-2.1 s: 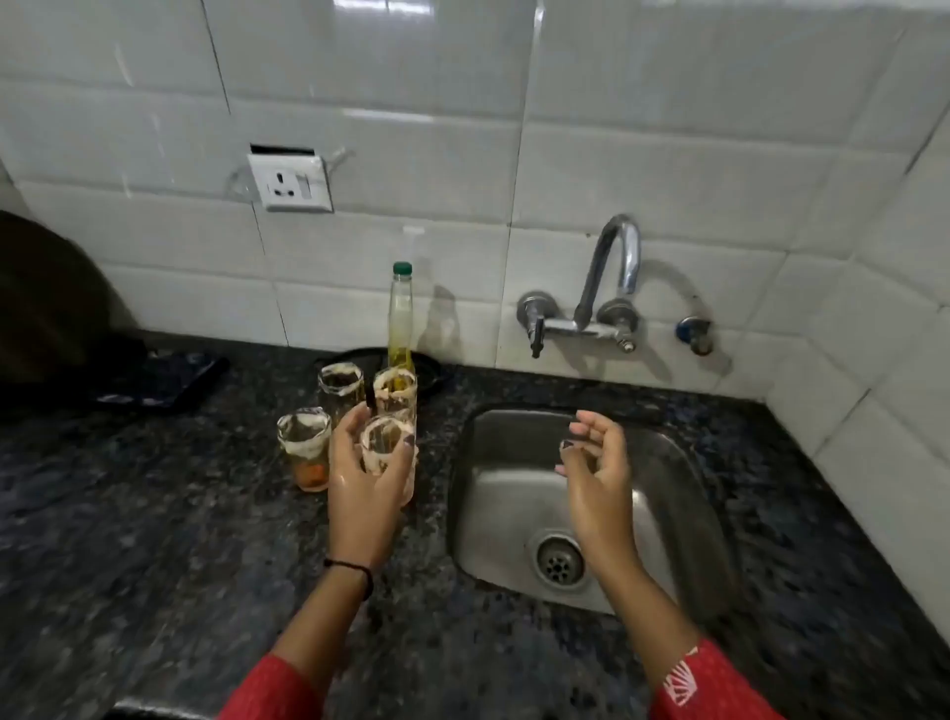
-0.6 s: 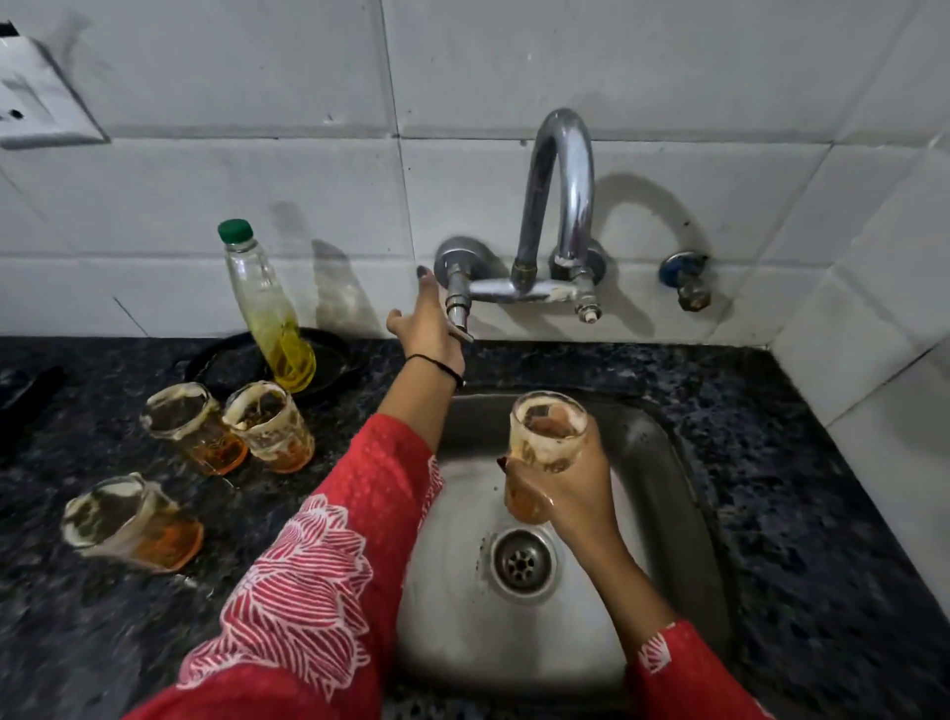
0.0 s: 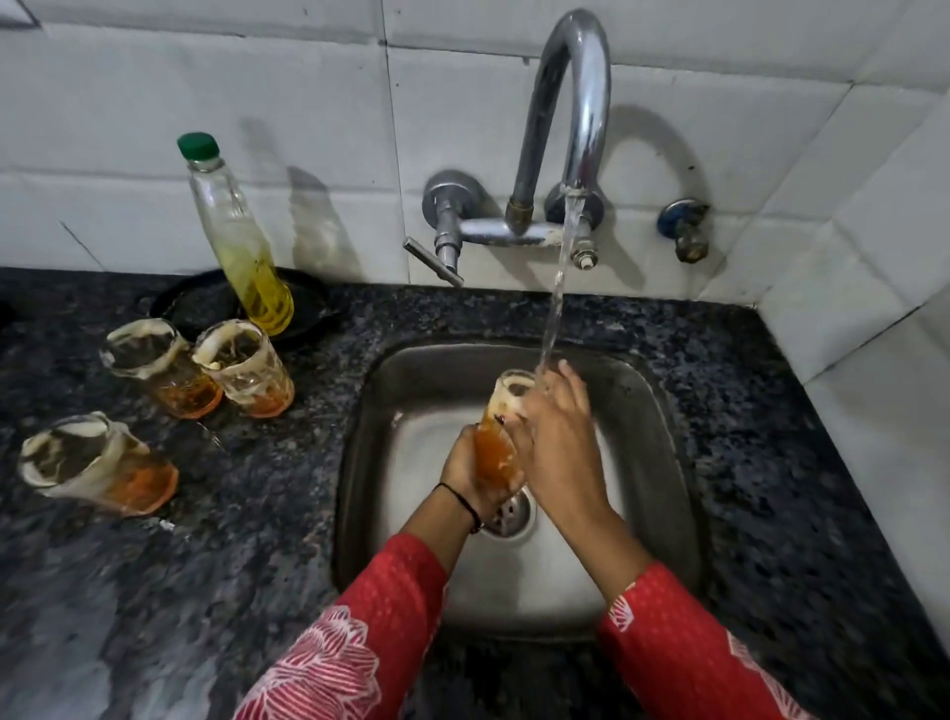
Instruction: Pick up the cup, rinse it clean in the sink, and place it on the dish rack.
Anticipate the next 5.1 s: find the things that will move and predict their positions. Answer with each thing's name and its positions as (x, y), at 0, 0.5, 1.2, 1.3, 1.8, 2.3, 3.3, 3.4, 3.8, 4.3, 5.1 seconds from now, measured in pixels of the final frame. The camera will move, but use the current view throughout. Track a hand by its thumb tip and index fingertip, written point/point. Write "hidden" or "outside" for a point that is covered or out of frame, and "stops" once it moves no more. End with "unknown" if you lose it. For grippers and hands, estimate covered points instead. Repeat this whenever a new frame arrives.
clear ribbed drinking glass: (502, 430) (505, 444) (504, 455) (513, 439) (516, 396) (513, 399) (504, 407) (505, 402) (512, 391) (520, 399) (508, 384)
left hand: (487, 425)/(521, 426) (480, 429)/(487, 438) (481, 425)/(512, 458) (492, 416)/(521, 448) (484, 382)/(520, 394) (497, 379)/(523, 402) (483, 371)/(515, 404) (482, 370)/(519, 403) (478, 368)/(519, 389) (498, 370)/(525, 394) (488, 369)/(525, 385)
right hand: (510, 416)/(515, 395) (500, 466)/(495, 450) (501, 485)/(488, 471) (499, 459)/(489, 444) (520, 413)/(508, 405) (499, 417)/(488, 412) (499, 420)/(496, 425) (500, 419)/(489, 419) (496, 419)/(491, 416) (498, 415)/(499, 422) (488, 398)/(472, 392)

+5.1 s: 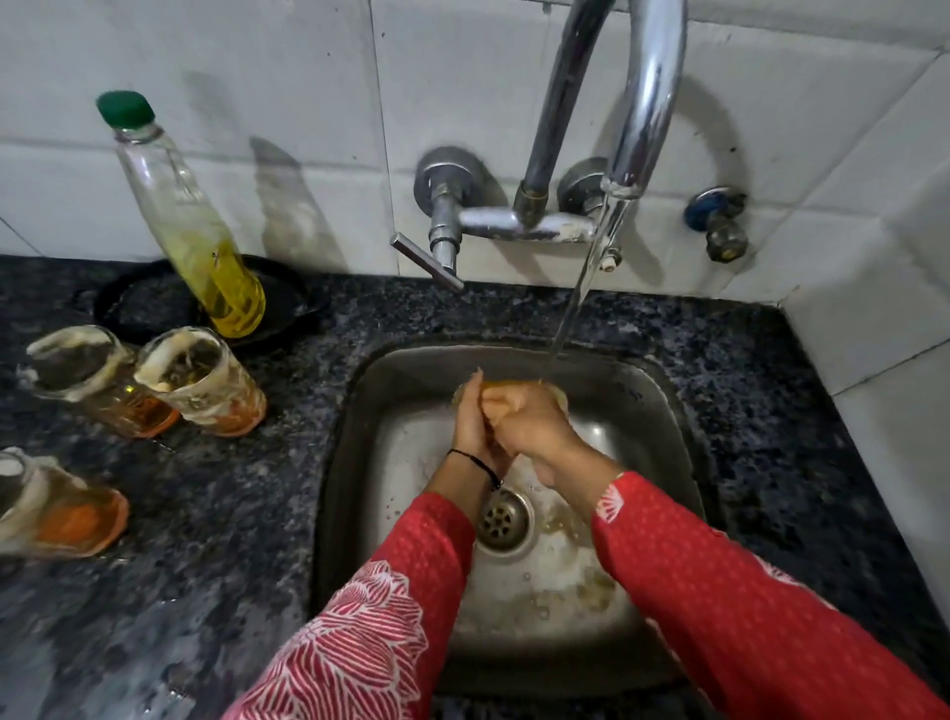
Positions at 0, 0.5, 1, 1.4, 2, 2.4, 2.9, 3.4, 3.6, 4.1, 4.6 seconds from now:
clear ribbed drinking glass: (514, 402) (504, 407) (521, 412) (515, 421) (536, 421) (527, 421) (520, 434) (524, 419) (514, 438) (523, 414) (507, 437)
left hand: (487, 376)/(529, 396) (478, 380)/(496, 397) (486, 378)/(522, 398) (488, 397)/(515, 413) (545, 464)/(546, 405) (556, 464)/(532, 393) (552, 442)/(547, 401) (558, 453)/(523, 386) (546, 438)/(552, 406) (549, 453)/(517, 371) (533, 422)/(541, 394)
right hand: (488, 411)/(470, 403) (481, 431)/(461, 409) (490, 434)/(474, 417) (539, 415)/(528, 418) (561, 377)/(529, 382) (531, 378)/(526, 371) (526, 360)/(528, 381) (515, 368)/(523, 402) (525, 368)/(524, 393) (513, 371)/(516, 404) (525, 358)/(522, 389)

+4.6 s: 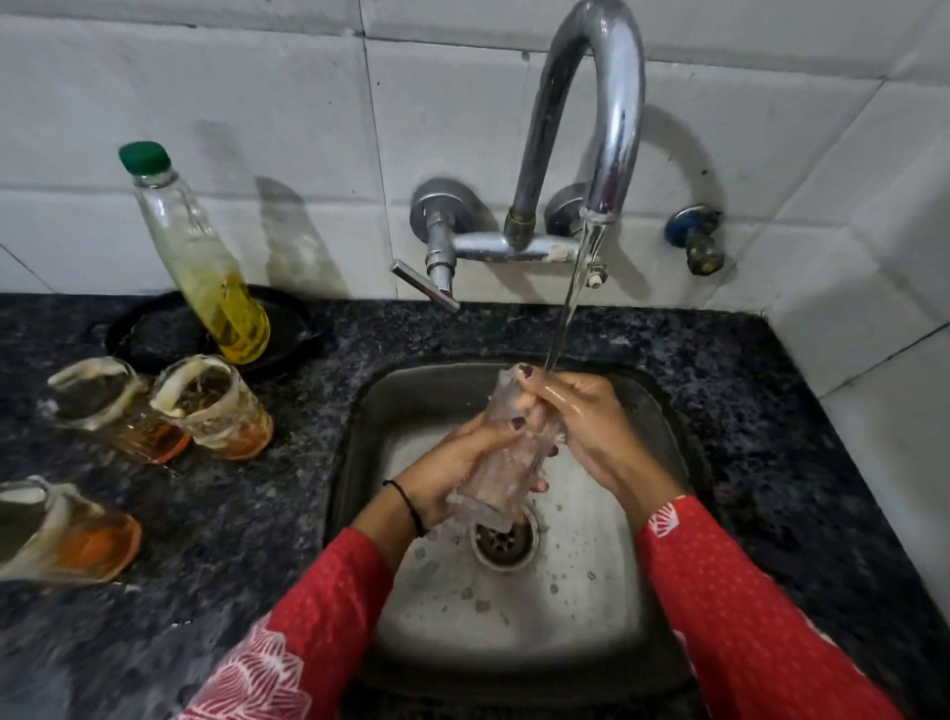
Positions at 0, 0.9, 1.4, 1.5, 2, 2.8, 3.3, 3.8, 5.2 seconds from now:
clear ribbed drinking glass: (506, 448) (522, 423) (526, 414) (527, 411) (524, 419) (502, 411) (527, 389) (473, 524) outside
chrome tap lever handle: (426, 285) (426, 285) (426, 285) (426, 285) (426, 285) (426, 285) (445, 248) (439, 286) (439, 286)
left hand: (531, 433)/(537, 406) (553, 453)/(529, 403) (565, 461)/(548, 400) (559, 466)/(539, 394) (496, 424)/(505, 396) (482, 427)/(505, 421) (444, 258)/(457, 239) (462, 493)/(482, 474) outside
right hand: (521, 372)/(519, 402) (511, 382)/(518, 418) (493, 439)/(522, 375) (495, 438)/(530, 365) (527, 396)/(555, 361) (503, 384)/(521, 361) (499, 370)/(543, 319) (492, 455)/(477, 463) outside

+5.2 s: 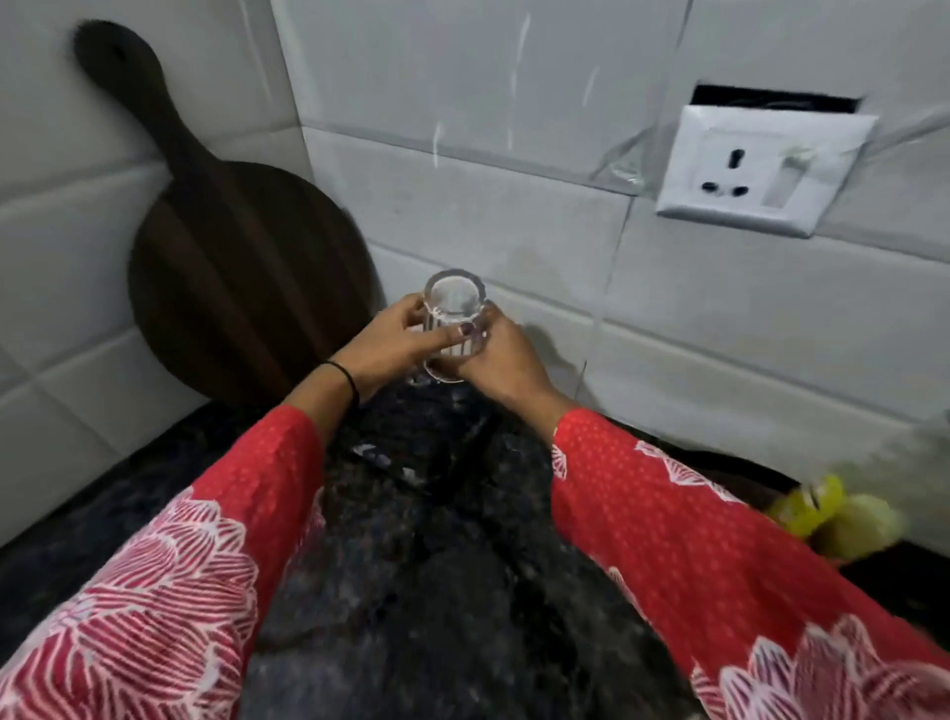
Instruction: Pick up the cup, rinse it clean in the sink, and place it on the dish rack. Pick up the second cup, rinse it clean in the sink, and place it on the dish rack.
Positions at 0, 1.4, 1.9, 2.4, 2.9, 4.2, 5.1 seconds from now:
clear ribbed drinking glass: (451, 325) (417, 350) (417, 350) (417, 350) (417, 350) hidden hidden
left hand: (468, 335)/(458, 304) (620, 506)/(656, 492) outside/(702, 696) outside outside outside outside
right hand: (420, 356)/(452, 318) (804, 545)/(811, 529) outside/(768, 711) outside outside outside outside

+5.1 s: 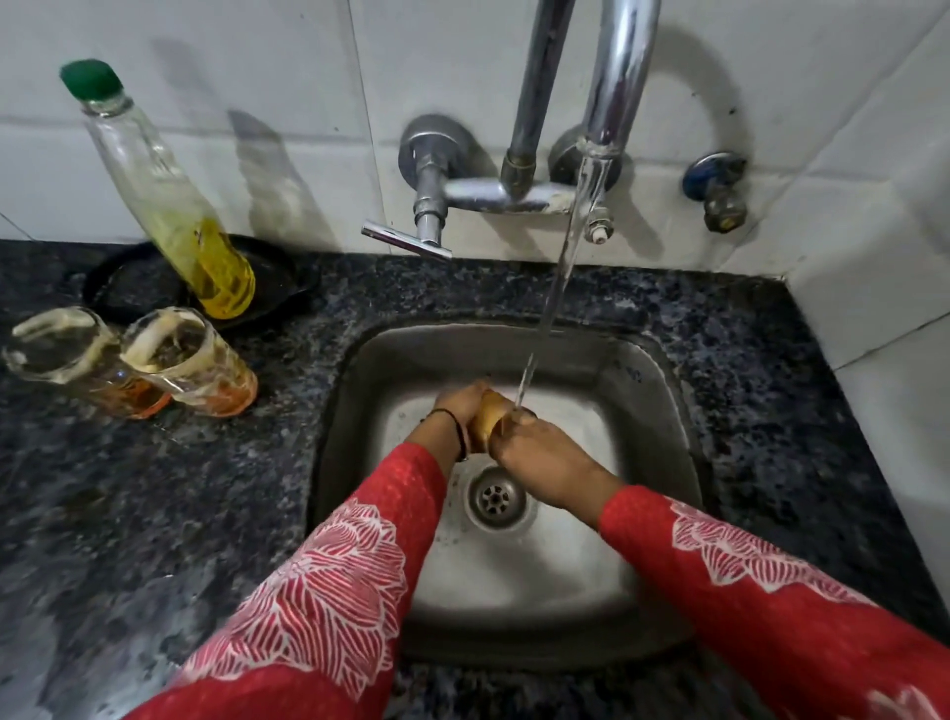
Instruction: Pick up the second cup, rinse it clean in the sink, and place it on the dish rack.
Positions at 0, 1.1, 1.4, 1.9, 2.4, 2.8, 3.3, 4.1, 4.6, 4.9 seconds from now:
clear ribbed drinking glass: (497, 423) (506, 398) (507, 408) (505, 401) (493, 395) (490, 391) (498, 391) (493, 415) (535, 406) (542, 404)
left hand: (495, 376)/(497, 398) (489, 362)/(517, 383) (481, 363)/(504, 394) (481, 356)/(510, 388) (480, 359)/(497, 379) (484, 362)/(513, 385) (483, 363)/(519, 385) (460, 375)/(513, 402) (490, 348)/(494, 349) (539, 337)/(556, 340)
right hand: (507, 444)/(492, 430) (506, 425)/(484, 417) (484, 429)/(465, 429) (486, 427)/(466, 419) (486, 424)/(464, 415) (478, 402)/(469, 393) (490, 400)/(477, 393) (500, 445)/(485, 446) (562, 404)/(549, 400) (574, 412)/(569, 416)

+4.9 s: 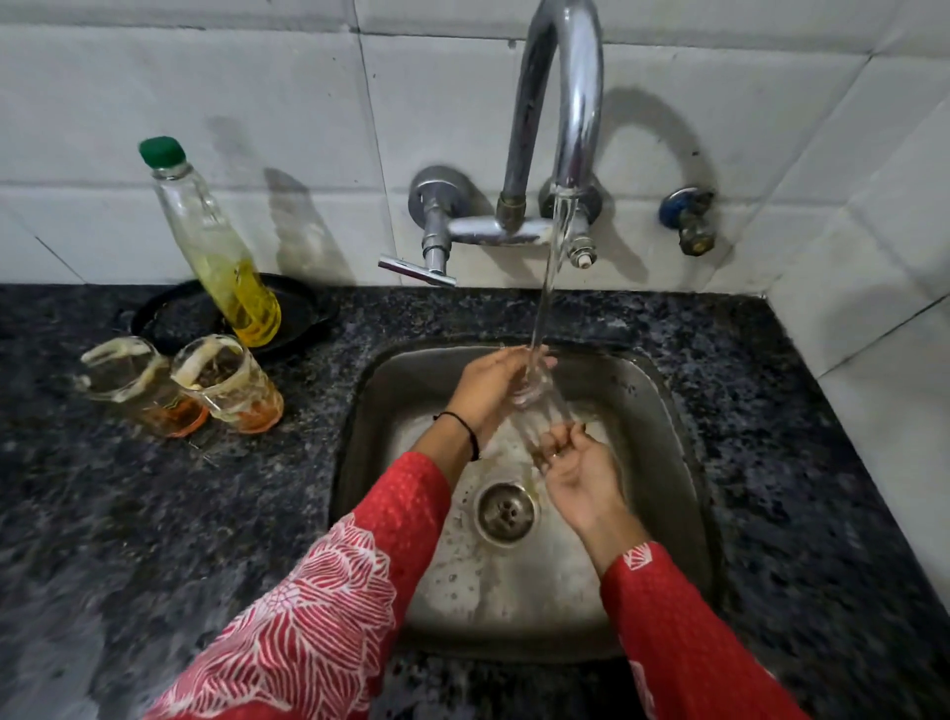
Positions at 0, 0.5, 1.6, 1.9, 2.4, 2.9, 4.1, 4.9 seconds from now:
clear ribbed drinking glass: (540, 411) (512, 405) (515, 413) (515, 427) (524, 412) (519, 397) (504, 417) (408, 502)
chrome tap lever handle: (417, 272) (417, 272) (417, 272) (417, 272) (417, 272) (417, 272) (435, 258) (427, 272)
left hand: (536, 352)/(550, 354) (529, 420)/(523, 379) (532, 391)/(551, 397) (540, 413)/(538, 396) (544, 404)/(558, 399) (546, 436)/(513, 370) (433, 255)/(431, 261) (411, 516)/(372, 442)
right hand: (572, 422)/(567, 424) (525, 356)/(522, 375) (512, 349)/(512, 370) (515, 356)/(512, 376) (528, 345)/(526, 373) (496, 375)/(510, 364) (493, 390)/(506, 369) (443, 467)/(398, 497)

